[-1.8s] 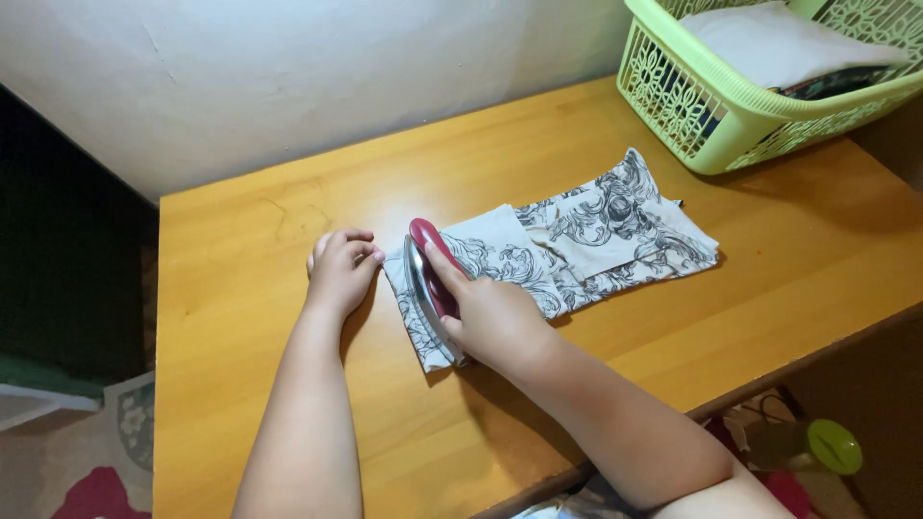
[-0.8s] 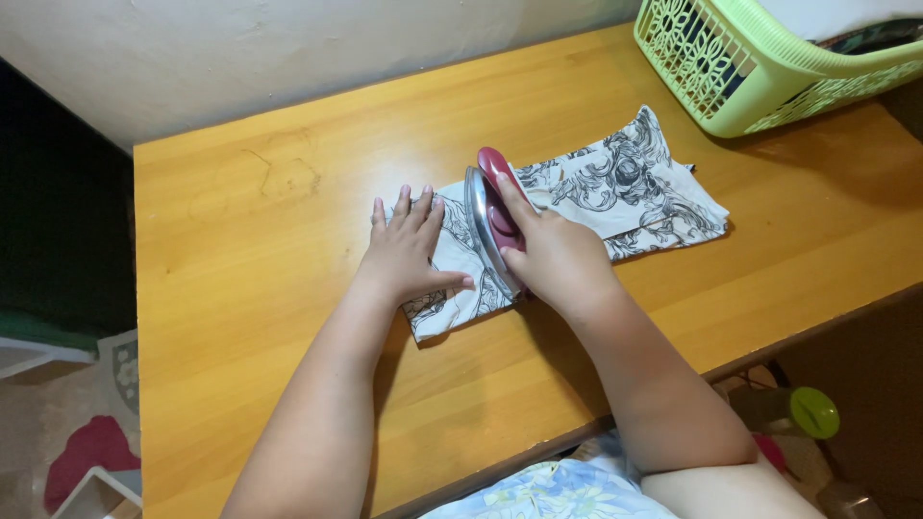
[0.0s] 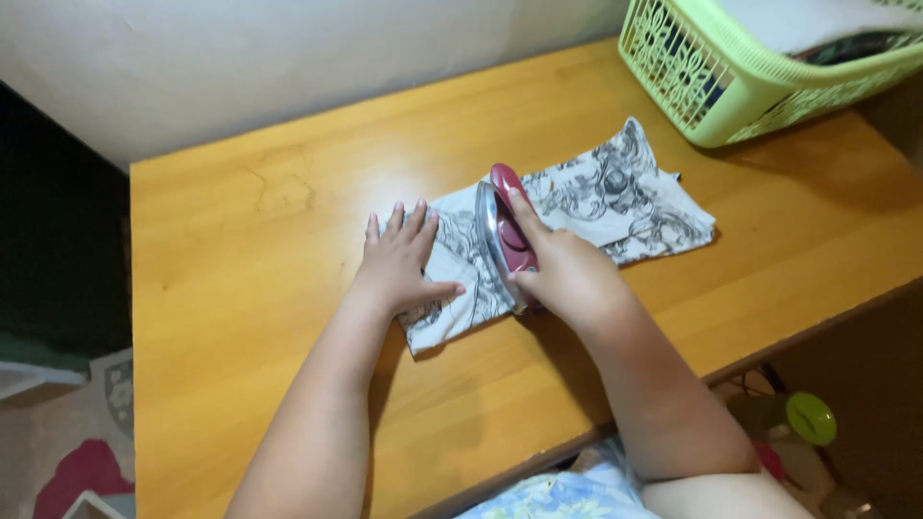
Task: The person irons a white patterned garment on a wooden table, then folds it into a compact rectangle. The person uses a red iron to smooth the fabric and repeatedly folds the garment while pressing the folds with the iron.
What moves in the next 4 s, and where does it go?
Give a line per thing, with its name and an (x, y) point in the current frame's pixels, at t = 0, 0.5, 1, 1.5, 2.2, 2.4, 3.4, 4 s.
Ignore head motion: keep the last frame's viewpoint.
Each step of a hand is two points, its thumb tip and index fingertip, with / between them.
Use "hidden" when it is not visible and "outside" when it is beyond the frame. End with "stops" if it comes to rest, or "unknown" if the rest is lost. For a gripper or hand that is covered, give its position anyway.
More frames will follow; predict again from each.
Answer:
red iron: (506, 238) (525, 272) (506, 225) (521, 249) (521, 243) (529, 263) (509, 224) (525, 266)
left hand: (460, 289)/(434, 216) (463, 287)/(432, 217) (486, 306)/(454, 224) stops
right hand: (511, 280)/(511, 192) (533, 321)/(530, 229) (511, 261)/(514, 179) (528, 291)/(526, 205) (530, 288)/(527, 201) (537, 309)/(537, 219) (512, 255)/(516, 174) (535, 317)/(530, 222)

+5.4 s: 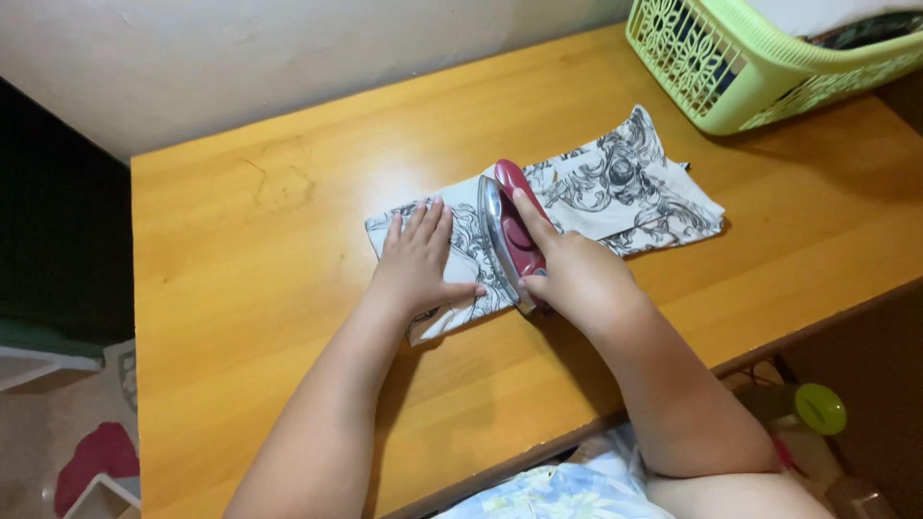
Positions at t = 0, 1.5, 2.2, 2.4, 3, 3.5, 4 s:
red iron: (513, 236) (500, 216) (497, 213) (500, 221) (507, 214) (529, 259) (508, 211)
right hand: (523, 286)/(519, 194) (499, 249)/(504, 164) (497, 247)/(500, 159) (505, 262)/(506, 170) (505, 250)/(510, 161) (541, 313)/(538, 214) (508, 246)/(513, 157)

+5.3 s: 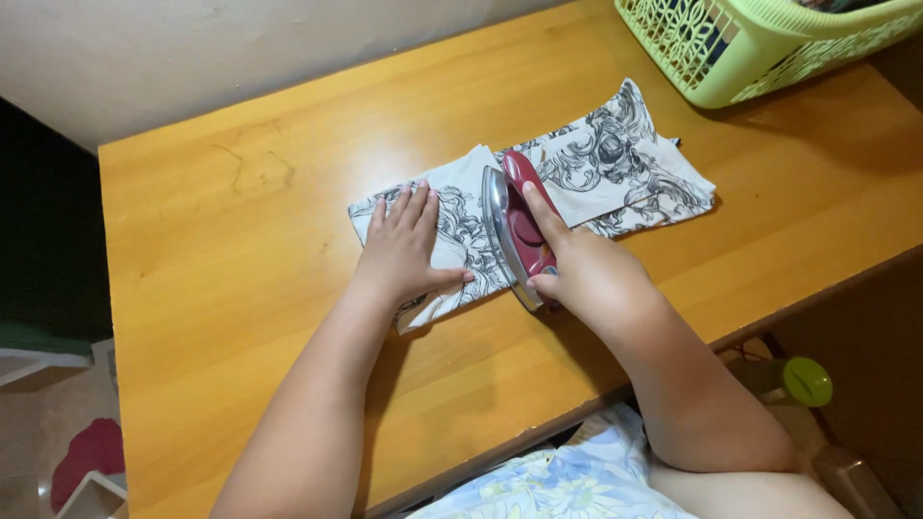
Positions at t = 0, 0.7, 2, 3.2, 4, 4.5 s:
red iron: (519, 231) (516, 220) (497, 190) (495, 203) (485, 209) (483, 217)
right hand: (531, 286)/(530, 186) (526, 275)/(525, 176) (499, 233)/(503, 136) (504, 247)/(498, 151) (492, 247)/(490, 157) (489, 261)/(486, 166)

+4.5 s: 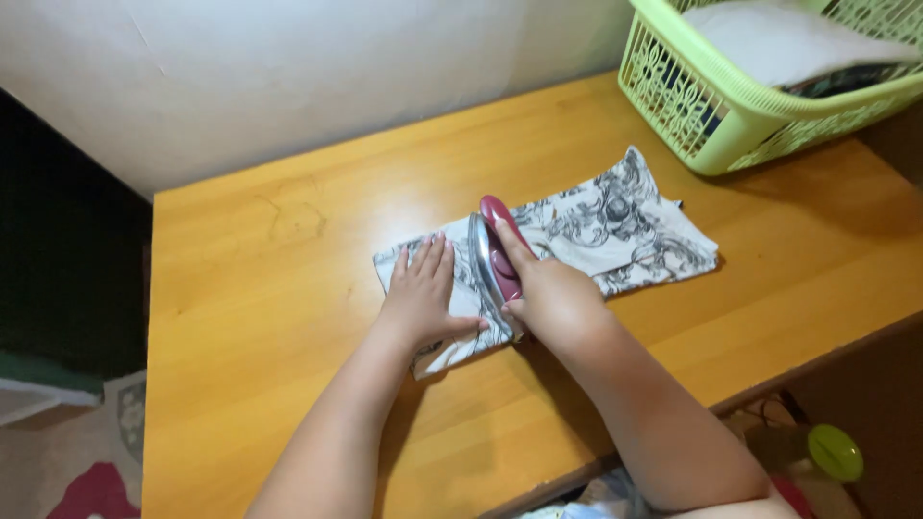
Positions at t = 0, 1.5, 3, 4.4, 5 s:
red iron: (499, 267) (510, 298) (503, 298) (482, 265) (481, 289)
left hand: (483, 326)/(449, 245) (483, 326)/(449, 248) (482, 331)/(448, 251) (399, 260)/(397, 251) (398, 258)/(394, 252)
right hand: (504, 307)/(502, 221) (520, 345)/(516, 255) (514, 347)/(510, 258) (481, 299)/(483, 214) (486, 325)/(478, 237)

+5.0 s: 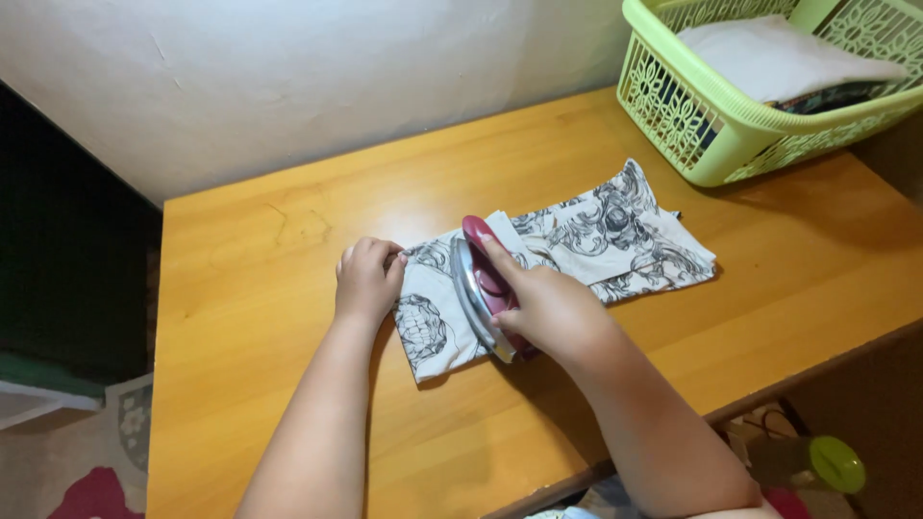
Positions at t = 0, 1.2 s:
red iron: (487, 288) (461, 297)
right hand: (492, 323)/(485, 238) (474, 338)/(463, 253)

